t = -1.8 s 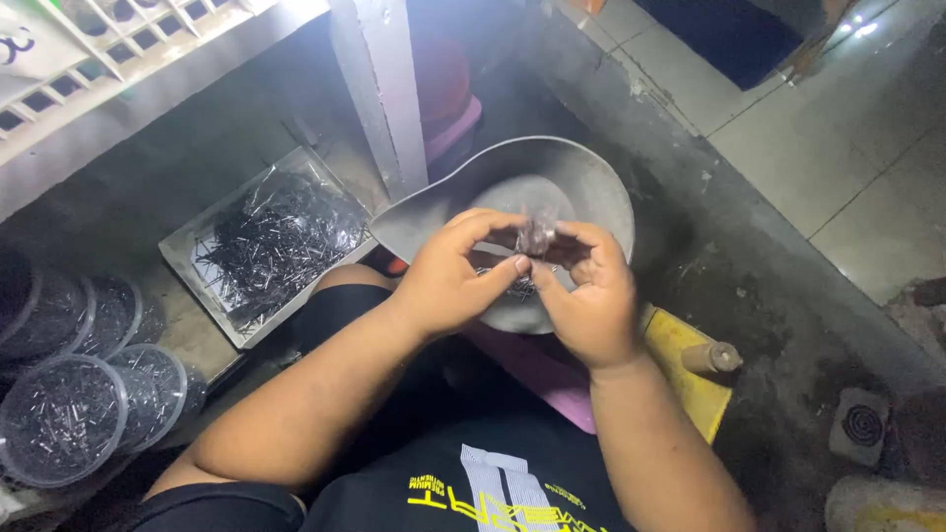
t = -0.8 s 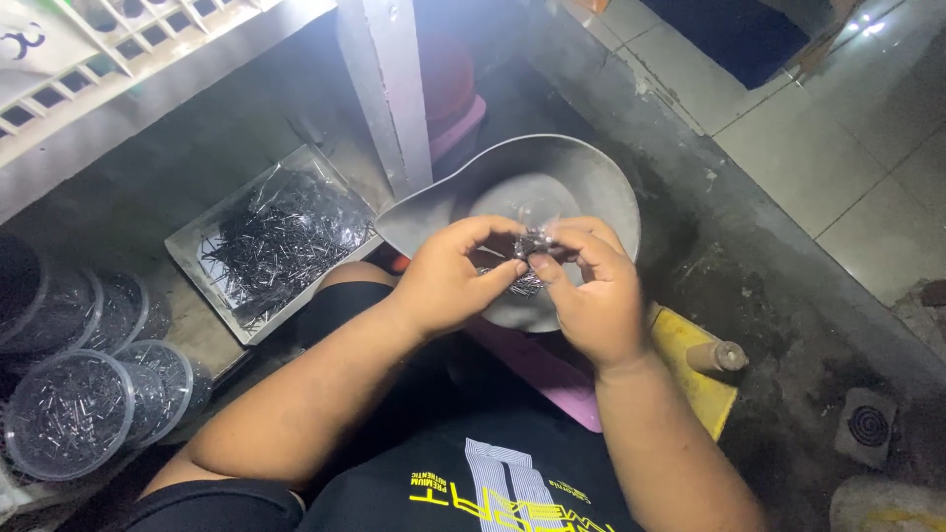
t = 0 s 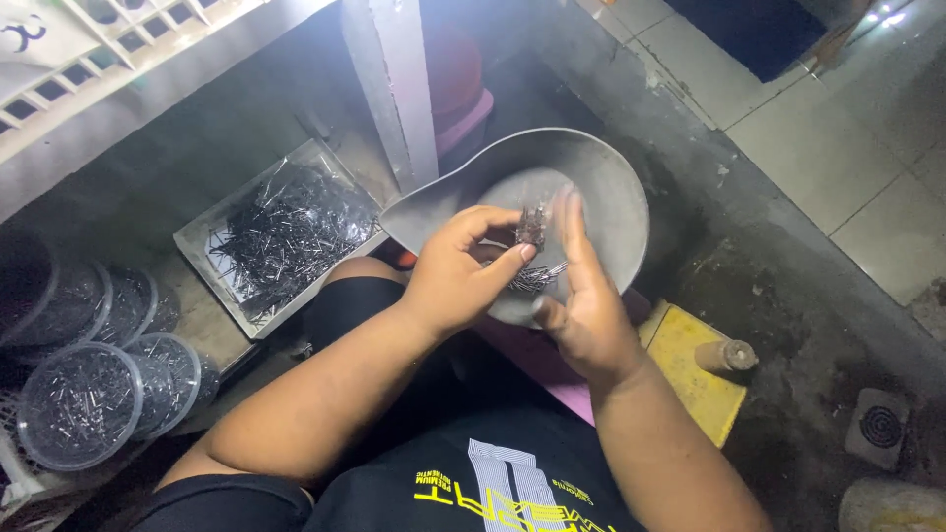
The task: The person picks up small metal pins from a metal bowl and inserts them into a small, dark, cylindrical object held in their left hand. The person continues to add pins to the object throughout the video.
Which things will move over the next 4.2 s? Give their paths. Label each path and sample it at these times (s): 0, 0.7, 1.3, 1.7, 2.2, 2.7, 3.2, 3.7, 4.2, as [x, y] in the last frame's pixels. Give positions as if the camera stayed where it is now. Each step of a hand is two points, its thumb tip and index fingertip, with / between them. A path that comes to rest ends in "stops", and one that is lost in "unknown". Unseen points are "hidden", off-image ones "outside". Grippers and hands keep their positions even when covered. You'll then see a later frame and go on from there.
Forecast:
small clear plastic bag of pins: [532, 229] [535, 247] [484, 208] [487, 229] [496, 232] [505, 240] stops
pinch of metal pins: hidden hidden hidden hidden [563, 232] [559, 222] [550, 234] [538, 233] hidden
left hand: [524, 250]/[522, 218] [530, 270]/[529, 237] [482, 226]/[487, 193] [488, 245]/[494, 213] [496, 248]/[502, 212] [498, 259]/[509, 223] [497, 263]/[513, 222] [506, 261]/[516, 221] [509, 257]/[519, 217]
right hand: [533, 313]/[573, 195] [529, 259]/[544, 236] [523, 286]/[538, 273] [528, 285]/[539, 276] [560, 244]/[561, 232] [569, 230]/[564, 224] [569, 237]/[565, 231] [560, 227]/[552, 206] [564, 236]/[553, 205]

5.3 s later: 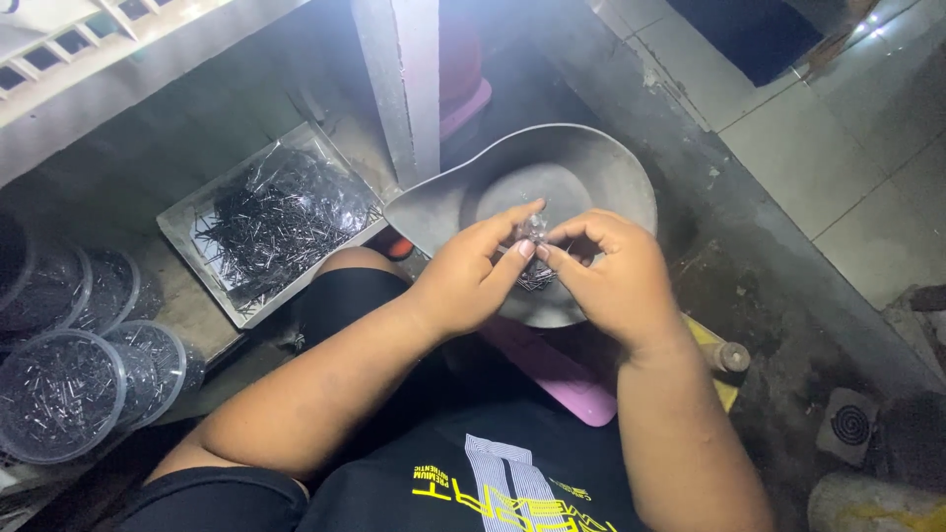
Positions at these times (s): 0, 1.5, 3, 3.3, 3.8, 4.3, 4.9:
small clear plastic bag of pins: [532, 236] [517, 239] [487, 215] [486, 213] [500, 223] [507, 234] [512, 235]
pinch of metal pins: hidden hidden hidden hidden hidden [544, 247] [566, 219]
left hand: [525, 248]/[541, 204] [510, 220]/[520, 212] [483, 227]/[494, 198] [480, 226]/[491, 199] [498, 244]/[503, 213] [502, 248]/[521, 216] [503, 252]/[521, 215]
right hand: [546, 249]/[546, 237] [535, 234]/[532, 231] [544, 278]/[544, 263] [528, 283]/[535, 269] [542, 283]/[548, 272] [548, 253]/[551, 249] [584, 230]/[570, 220]

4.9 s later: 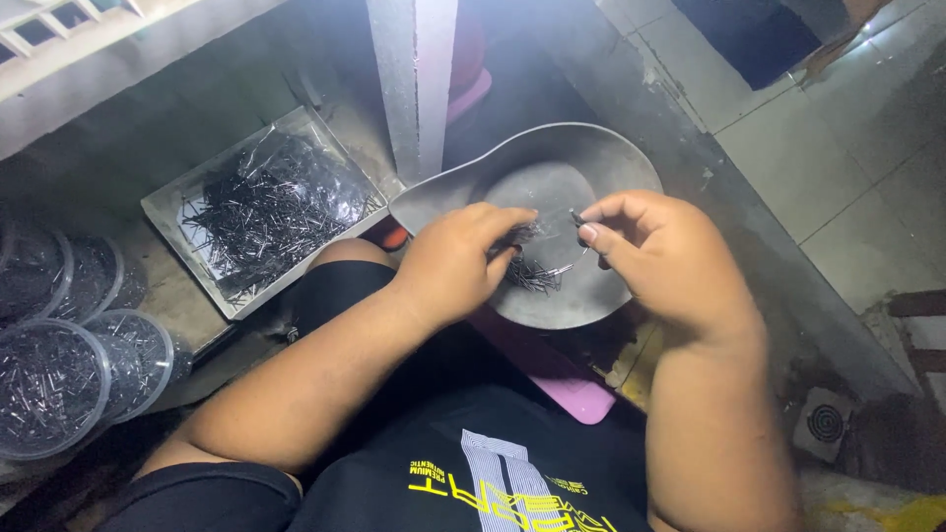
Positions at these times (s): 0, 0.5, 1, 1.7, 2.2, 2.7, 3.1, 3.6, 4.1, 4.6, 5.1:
small clear plastic bag of pins: [520, 233] [527, 235] [528, 233] [530, 236] [536, 239] [532, 234] [527, 233] [501, 217] [495, 214] [506, 223] [513, 227]
pinch of metal pins: [578, 220] [563, 225] [547, 218] [561, 215] [561, 218] [550, 221] hidden hidden hidden hidden hidden
pinch of metal pins: hidden hidden hidden hidden hidden hidden hidden hidden hidden [547, 250] [586, 215]
left hand: [510, 251]/[530, 214] [515, 257]/[537, 221] [519, 255]/[541, 218] [523, 257]/[543, 219] [523, 261]/[544, 224] [526, 257]/[542, 217] [522, 255]/[542, 204] [497, 230]/[515, 198] [490, 229]/[503, 196] [501, 240]/[514, 208] [510, 245]/[523, 213]
right hand: [596, 233]/[581, 221] [571, 229]/[569, 213] [561, 215]/[562, 195] [573, 197]/[585, 194] [565, 192]/[578, 192] [560, 195]/[573, 194] [598, 196]/[596, 182] [527, 283]/[528, 255] [520, 277]/[530, 267] [543, 258]/[552, 257] [580, 222]/[581, 215]

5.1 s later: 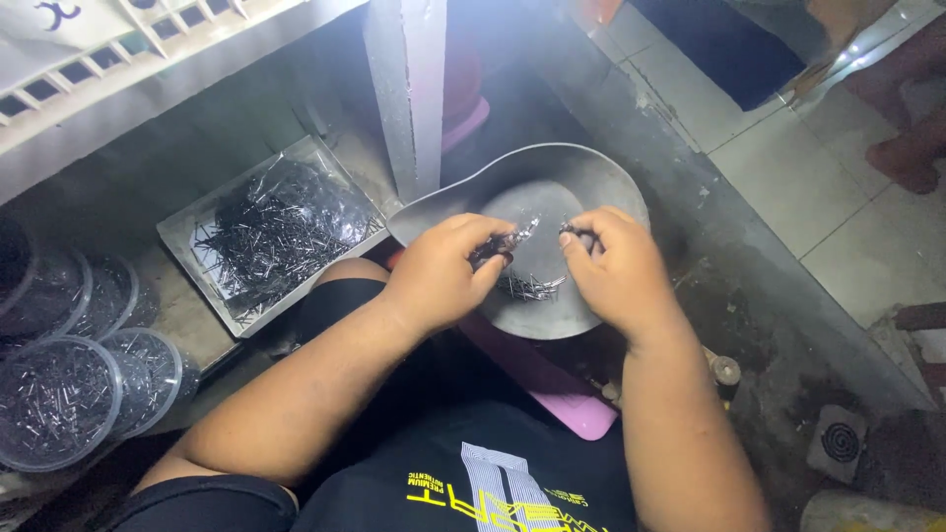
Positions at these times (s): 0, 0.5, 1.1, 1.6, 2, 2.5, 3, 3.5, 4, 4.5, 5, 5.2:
small clear plastic bag of pins: [503, 242] [516, 252] [525, 254] [523, 254] [520, 254] [505, 254] [492, 257] [429, 277] [403, 295] [408, 295] [399, 299] [391, 299]
pinch of metal pins: [573, 231] [606, 213] [581, 212] [566, 225] hidden hidden hidden hidden hidden hidden hidden hidden
pinch of metal pins: hidden hidden hidden hidden hidden hidden hidden hidden hidden [527, 231] [412, 288] [405, 294]
left hand: [500, 260]/[512, 229] [514, 267]/[527, 238] [523, 271]/[534, 240] [523, 272]/[531, 238] [519, 271]/[528, 238] [504, 271]/[514, 242] [487, 271]/[501, 244] [418, 290]/[430, 264] [385, 316]/[400, 287] [391, 322]/[413, 276] [379, 325]/[395, 278] [380, 325]/[390, 282]
right hand: [567, 237]/[569, 231] [608, 213]/[597, 214] [578, 217]/[567, 219] [560, 226]/[563, 222] [566, 234]/[570, 219] [548, 267]/[537, 252] [535, 292]/[545, 274] [529, 272]/[542, 268] [565, 293]/[561, 289] [531, 239]/[535, 232] [428, 295]/[425, 288] [420, 302]/[420, 294]

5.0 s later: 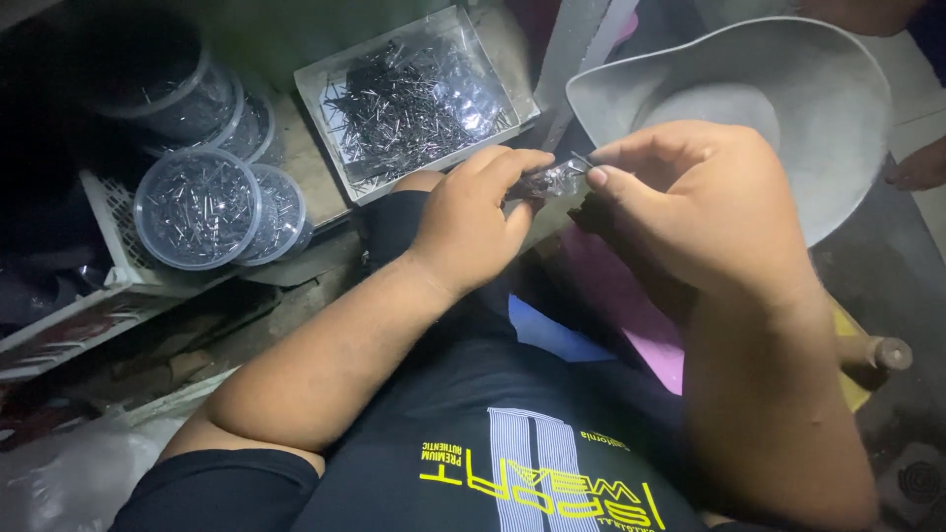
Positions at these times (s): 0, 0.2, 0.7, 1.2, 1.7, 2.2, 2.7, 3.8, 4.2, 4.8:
small clear plastic bag of pins: [547, 182] [540, 179] [544, 187] [539, 190] [540, 183] [561, 185] [594, 186] [683, 156] [712, 157] [724, 174]
pinch of metal pins: hidden hidden hidden hidden hidden hidden hidden [750, 138] [808, 153] [786, 176]
left hand: [517, 206]/[550, 157] [519, 206]/[544, 159] [520, 211]/[550, 168] [525, 215]/[549, 170] [544, 205]/[558, 159] [561, 203]/[576, 164] [601, 203]/[614, 167] [671, 182]/[700, 139] [684, 178]/[721, 150] [687, 190]/[717, 169]
right hand: [603, 172]/[596, 166] [594, 177]/[590, 171] [608, 183]/[602, 170] [577, 187]/[563, 184] [669, 118]/[668, 115] [665, 218]/[677, 203] [679, 222]/[680, 215] [761, 160]/[755, 151] [814, 165]/[802, 167] [798, 192]/[809, 205]

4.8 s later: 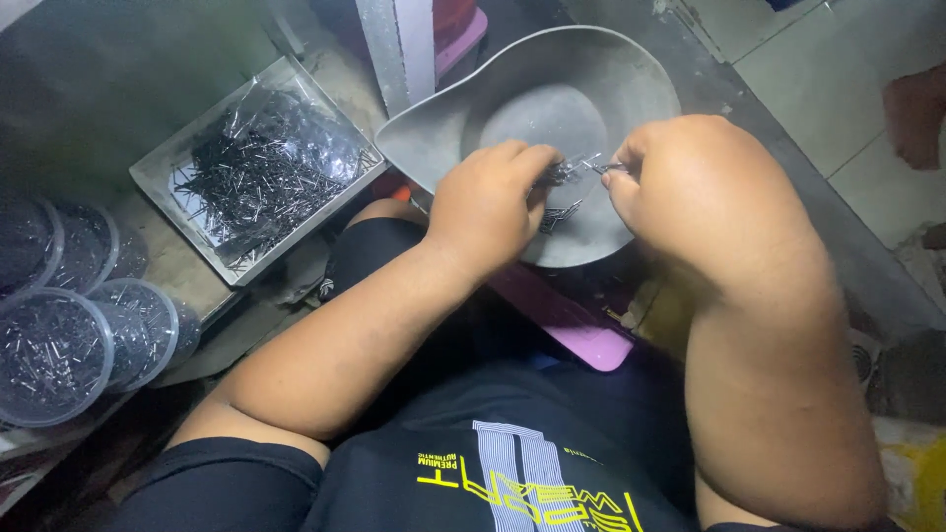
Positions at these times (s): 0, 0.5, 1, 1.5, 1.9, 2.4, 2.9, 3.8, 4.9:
pinch of metal pins: [605, 167] [597, 159] [586, 158] hidden hidden hidden hidden hidden hidden
left hand: [532, 196]/[552, 170] [546, 195]/[560, 169] [552, 197]/[560, 170] [543, 197]/[569, 159] [550, 199]/[561, 154] [566, 192]/[574, 167] [565, 196]/[567, 173] [571, 193]/[581, 166] [575, 185]/[569, 156]
right hand: [616, 181]/[632, 187] [607, 163]/[616, 142] [597, 135]/[598, 131] [610, 118]/[619, 107] [628, 119]/[621, 107] [585, 185]/[594, 168] [577, 205]/[586, 168] [572, 198]/[567, 165] [562, 184]/[571, 162]

